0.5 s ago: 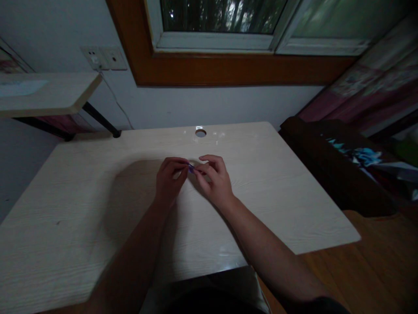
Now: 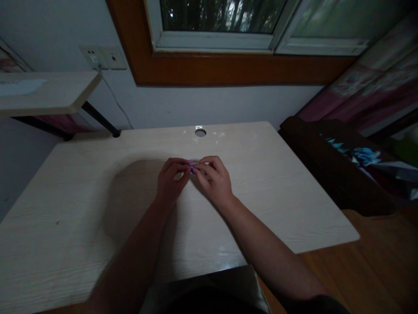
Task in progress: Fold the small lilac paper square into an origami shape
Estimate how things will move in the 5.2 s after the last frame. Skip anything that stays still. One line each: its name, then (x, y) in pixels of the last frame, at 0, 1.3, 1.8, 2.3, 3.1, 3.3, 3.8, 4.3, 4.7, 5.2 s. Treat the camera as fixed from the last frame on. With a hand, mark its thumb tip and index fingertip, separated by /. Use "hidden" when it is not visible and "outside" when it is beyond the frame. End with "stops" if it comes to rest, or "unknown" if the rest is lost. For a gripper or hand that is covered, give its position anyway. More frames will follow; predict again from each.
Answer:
small folded lilac paper: (192, 168) (193, 169) (193, 169) (193, 175) (196, 169) (197, 169) (196, 168) (198, 171) (199, 172) (201, 177)
left hand: (191, 171)/(190, 170) (189, 167)/(187, 168) (189, 166)/(187, 166) (191, 168)/(190, 170) (190, 166)/(191, 168) (192, 168)/(192, 169) (194, 172)/(191, 167) (195, 176)/(193, 163) (195, 179)/(197, 164) (197, 181)/(195, 177)
right hand: (196, 172)/(193, 167) (198, 168)/(198, 165) (199, 167)/(200, 161) (194, 171)/(192, 171) (198, 165)/(198, 166) (198, 165)/(198, 166) (198, 166)/(198, 163) (200, 166)/(202, 155) (199, 167)/(206, 156) (198, 170)/(203, 158)

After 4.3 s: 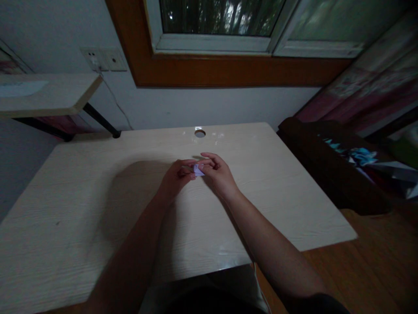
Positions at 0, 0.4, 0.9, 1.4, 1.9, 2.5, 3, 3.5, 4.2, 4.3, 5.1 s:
small folded lilac paper: (198, 171) (199, 173) (202, 177) (190, 165) (191, 166) (192, 168) (191, 170) stops
left hand: (195, 176)/(193, 163) (195, 179)/(197, 164) (198, 181)/(196, 178) (188, 167)/(183, 167) (191, 169)/(186, 166) (192, 168)/(189, 169) (192, 169)/(189, 170) (193, 171)/(189, 170) stops
right hand: (200, 166)/(202, 156) (200, 168)/(206, 156) (198, 171)/(203, 159) (199, 165)/(200, 164) (197, 167)/(195, 166) (198, 169)/(193, 167) (197, 170)/(191, 168) (197, 171)/(191, 170) stops

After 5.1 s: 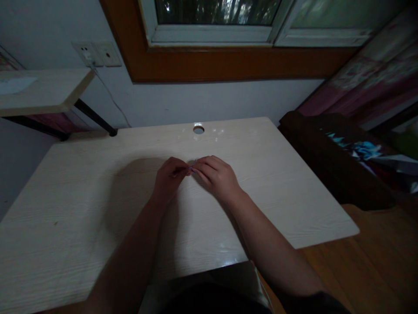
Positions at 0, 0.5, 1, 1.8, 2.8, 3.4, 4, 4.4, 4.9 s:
left hand: (189, 170)/(189, 169) (189, 170)/(189, 170) (186, 168)/(185, 166) (192, 174)/(190, 169) (189, 170)/(190, 170) (188, 169)/(189, 170) (190, 173)/(192, 171) (191, 173)/(191, 174) (195, 178)/(192, 165)

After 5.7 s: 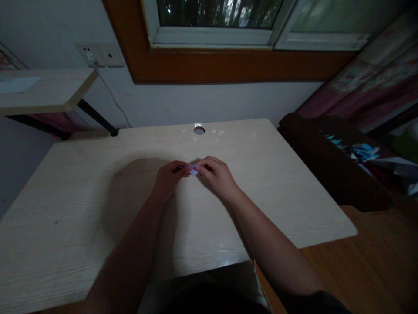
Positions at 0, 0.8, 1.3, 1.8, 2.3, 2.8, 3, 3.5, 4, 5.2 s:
left hand: (192, 168)/(189, 166) (193, 170)/(190, 170) (188, 163)/(188, 169) (192, 169)/(191, 172) (190, 167)/(190, 170) (188, 167)/(189, 172) (188, 166)/(188, 170) (181, 162)/(183, 166) (183, 163)/(184, 167) (190, 168)/(189, 168)
right hand: (196, 167)/(195, 169) (196, 167)/(195, 171) (196, 164)/(200, 170) (194, 167)/(194, 169) (193, 166)/(192, 167) (193, 166)/(194, 170) (194, 166)/(193, 169) (198, 162)/(197, 161) (197, 162)/(196, 156) (195, 165)/(196, 161)

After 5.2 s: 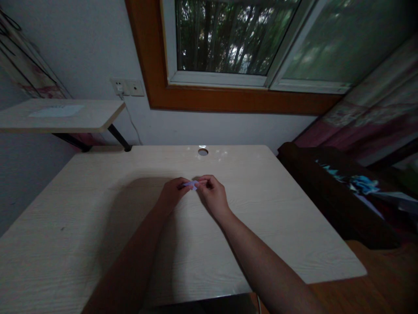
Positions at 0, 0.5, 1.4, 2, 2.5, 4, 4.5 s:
left hand: (192, 187)/(192, 186) (190, 186)/(190, 189) (188, 180)/(188, 185) (189, 182)/(187, 185) (176, 172)/(179, 174) (187, 180)/(187, 177) (184, 177)/(187, 177)
right hand: (197, 184)/(198, 181) (198, 183)/(200, 178) (204, 177)/(204, 175) (198, 181)/(197, 184) (199, 181)/(197, 181) stops

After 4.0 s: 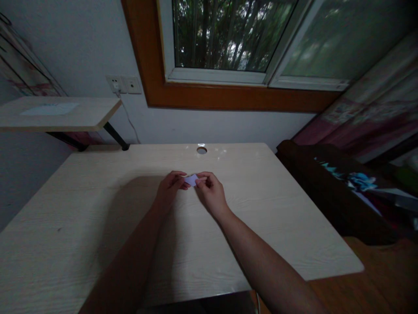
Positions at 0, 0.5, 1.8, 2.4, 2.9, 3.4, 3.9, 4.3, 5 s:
left hand: (185, 179)/(185, 176) (182, 175)/(185, 176) (189, 181)/(187, 179) (189, 184)/(189, 184) (188, 180)/(186, 182) (189, 180)/(188, 179) (188, 180)/(187, 175) stops

